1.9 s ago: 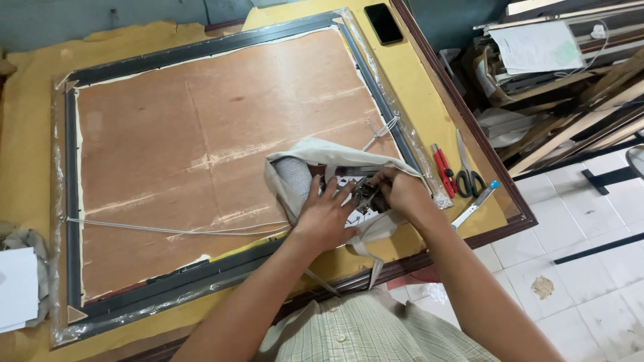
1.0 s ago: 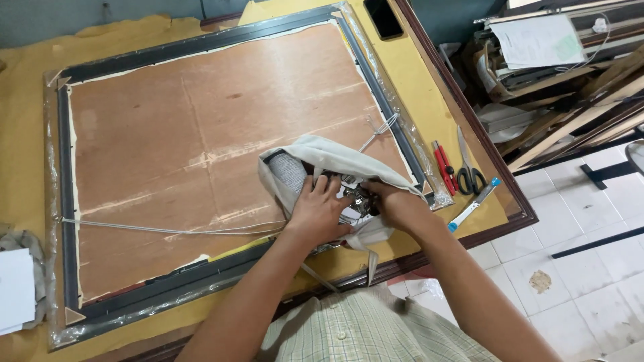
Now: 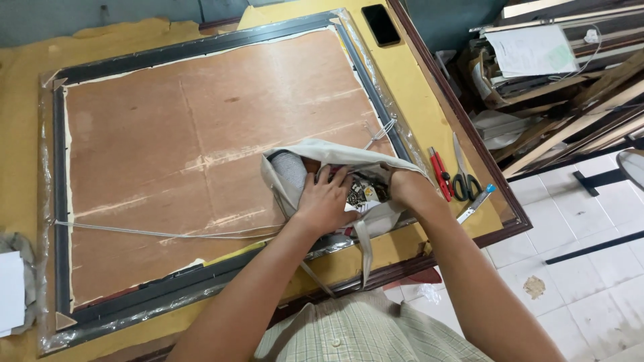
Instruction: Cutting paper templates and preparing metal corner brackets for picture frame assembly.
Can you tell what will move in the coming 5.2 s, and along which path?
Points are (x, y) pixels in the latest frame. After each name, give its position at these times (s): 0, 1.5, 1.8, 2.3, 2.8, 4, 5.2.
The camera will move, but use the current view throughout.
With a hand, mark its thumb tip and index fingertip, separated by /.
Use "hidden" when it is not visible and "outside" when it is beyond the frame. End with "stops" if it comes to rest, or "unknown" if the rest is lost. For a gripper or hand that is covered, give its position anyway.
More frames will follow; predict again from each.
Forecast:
light grey cloth tote bag: (344, 189) (342, 189) (341, 188) (338, 189) (340, 189) (334, 203) (331, 197)
spool of white cord: (289, 175) (289, 175) (289, 175) (289, 175) (289, 175) (290, 207) (264, 185)
left hand: (359, 217)/(349, 178) (357, 221)/(346, 196) (354, 220)/(341, 192) (354, 229)/(345, 218) (353, 233)/(348, 192) (352, 252)/(345, 243) (299, 198)/(293, 182)
right hand: (395, 200)/(391, 186) (374, 185)/(365, 178) (380, 195)/(372, 183) (386, 214)/(369, 220) (387, 210)/(380, 199) (381, 239)/(372, 233) (330, 200)/(322, 192)

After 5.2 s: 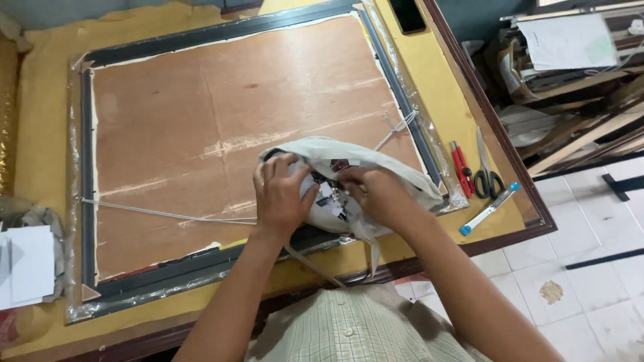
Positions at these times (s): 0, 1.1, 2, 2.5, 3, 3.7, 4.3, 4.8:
light grey cloth tote bag: (347, 186) (340, 178) (336, 186) (330, 184) (332, 181) (332, 183) (337, 187) (347, 186)
spool of white cord: (282, 171) (279, 166) (282, 174) (270, 176) (267, 172) (265, 173) (266, 172) (274, 168)
left hand: (315, 186)/(309, 170) (312, 192)/(310, 181) (327, 232)/(311, 196) (303, 211)/(304, 185) (310, 200)/(311, 201) (287, 195)/(275, 155) (279, 184)/(283, 165) (292, 172)/(292, 163)
right hand: (346, 189)/(339, 181) (349, 183)/(331, 179) (355, 205)/(339, 193) (330, 215)/(313, 213) (332, 202)/(308, 176) (335, 201)/(318, 199) (331, 189)/(320, 188) (338, 191)/(339, 188)

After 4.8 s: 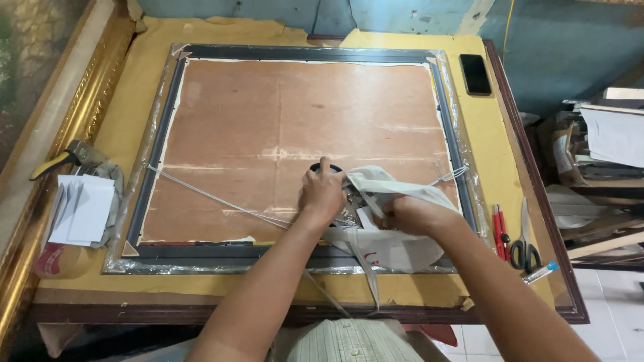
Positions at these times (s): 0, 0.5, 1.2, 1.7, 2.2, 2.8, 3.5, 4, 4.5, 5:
roll of brown tape: hidden hidden hidden hidden hidden hidden hidden (375, 205) (361, 208) (361, 208)
left hand: (341, 193)/(343, 185) (339, 191)/(341, 185) (335, 194)/(345, 181) (342, 197)/(353, 178) (343, 196)/(352, 177) (343, 194)/(353, 178) (343, 196)/(351, 179) (346, 192)/(357, 179) (472, 232)/(488, 220) (543, 283)/(536, 268)
right hand: (382, 222)/(382, 218) (337, 182)/(341, 202) (380, 178)/(374, 179) (379, 193)/(376, 192) (377, 194)/(375, 193) (375, 196)/(376, 193) (373, 185)/(375, 182) (391, 194)/(396, 191) (519, 220)/(507, 218) (605, 302)/(600, 298)

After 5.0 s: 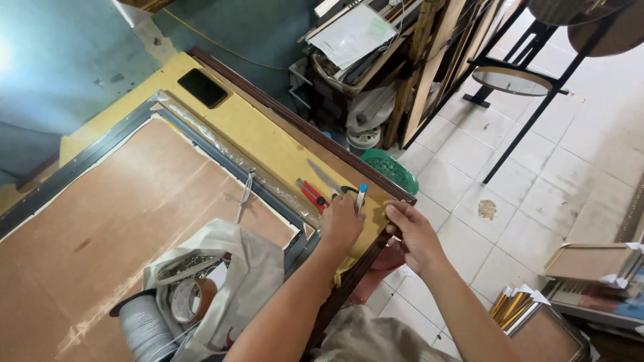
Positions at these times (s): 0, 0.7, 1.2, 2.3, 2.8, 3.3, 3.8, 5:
light grey cloth tote bag: (216, 287) (216, 287) (216, 287) (216, 287) (216, 287) (216, 287) (216, 287) (200, 306)
slim blade case with blue ends: (358, 206) (192, 282) outside outside outside outside outside outside
roll of brown tape: (193, 300) (193, 300) (193, 300) (193, 300) (193, 300) (193, 300) (193, 300) (174, 320)
small silver metal tool: hidden (212, 310) outside outside outside outside outside outside
left hand: (363, 216)/(352, 210) (200, 293)/(190, 283) outside outside outside outside outside outside
right hand: (387, 208)/(387, 205) (194, 276)/(191, 259) outside/(88, 355) outside outside outside outside (169, 314)/(155, 308)

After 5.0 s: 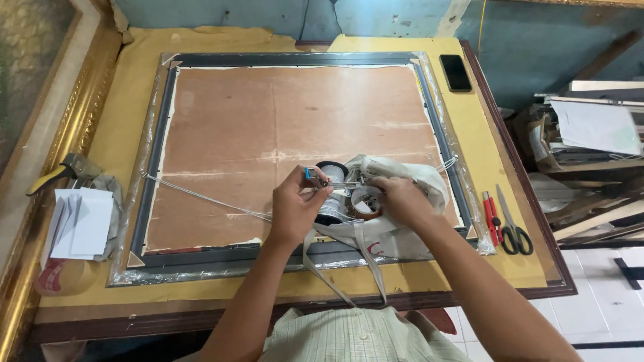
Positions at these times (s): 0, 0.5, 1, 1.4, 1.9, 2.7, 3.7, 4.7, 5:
slim blade case with blue ends: (311, 178) (319, 173) (320, 174) (317, 175) (318, 178) (319, 177) (324, 177) (316, 172) (321, 172)
roll of brown tape: (366, 202) (383, 218) stops
small silver metal tool: (340, 185) (350, 182) (348, 185) (344, 184) (347, 188) (348, 186) (350, 181) (349, 180) (356, 181)
left hand: (331, 189)/(324, 175) (338, 185)/(332, 171) (339, 187)/(333, 174) (337, 187)/(331, 174) (337, 191)/(331, 179) (339, 189)/(332, 176) (347, 186)/(342, 172) (341, 182)/(333, 170) (347, 186)/(341, 175)
right hand: (377, 196)/(369, 184) (390, 199)/(384, 197) (377, 173)/(373, 172) (392, 184)/(386, 185) (370, 185)/(369, 182) (374, 179)/(372, 174) (353, 187)/(351, 176) (363, 186)/(361, 177) (368, 193)/(369, 172)

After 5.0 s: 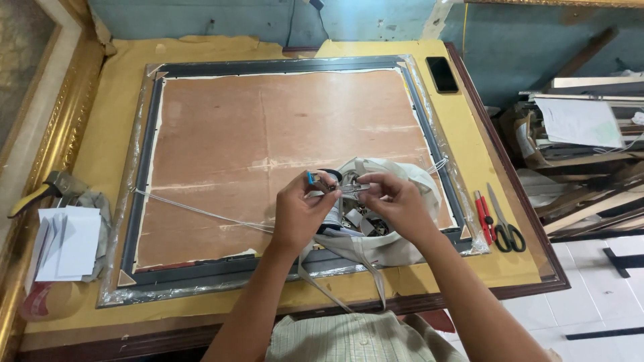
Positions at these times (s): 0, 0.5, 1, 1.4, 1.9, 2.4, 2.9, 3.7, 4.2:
light grey cloth tote bag: (380, 213) (380, 213) (377, 215) (374, 212) (407, 218) (456, 216) (625, 345) outside (604, 354)
slim blade case with blue ends: (313, 181) (324, 189) (289, 199) (302, 221) (301, 225) (376, 209) (437, 258) outside outside
left hand: (339, 195)/(333, 183) (345, 202)/(346, 191) (293, 181)/(300, 193) (323, 254)/(300, 234) (316, 239)/(300, 239) (406, 195)/(397, 185) (506, 241)/(478, 201) outside outside
right hand: (361, 200)/(361, 179) (357, 192)/(359, 185) (376, 193)/(378, 185) (357, 192)/(365, 180) (367, 196)/(362, 195) (401, 193)/(403, 188) outside outside (620, 319)/(600, 312)

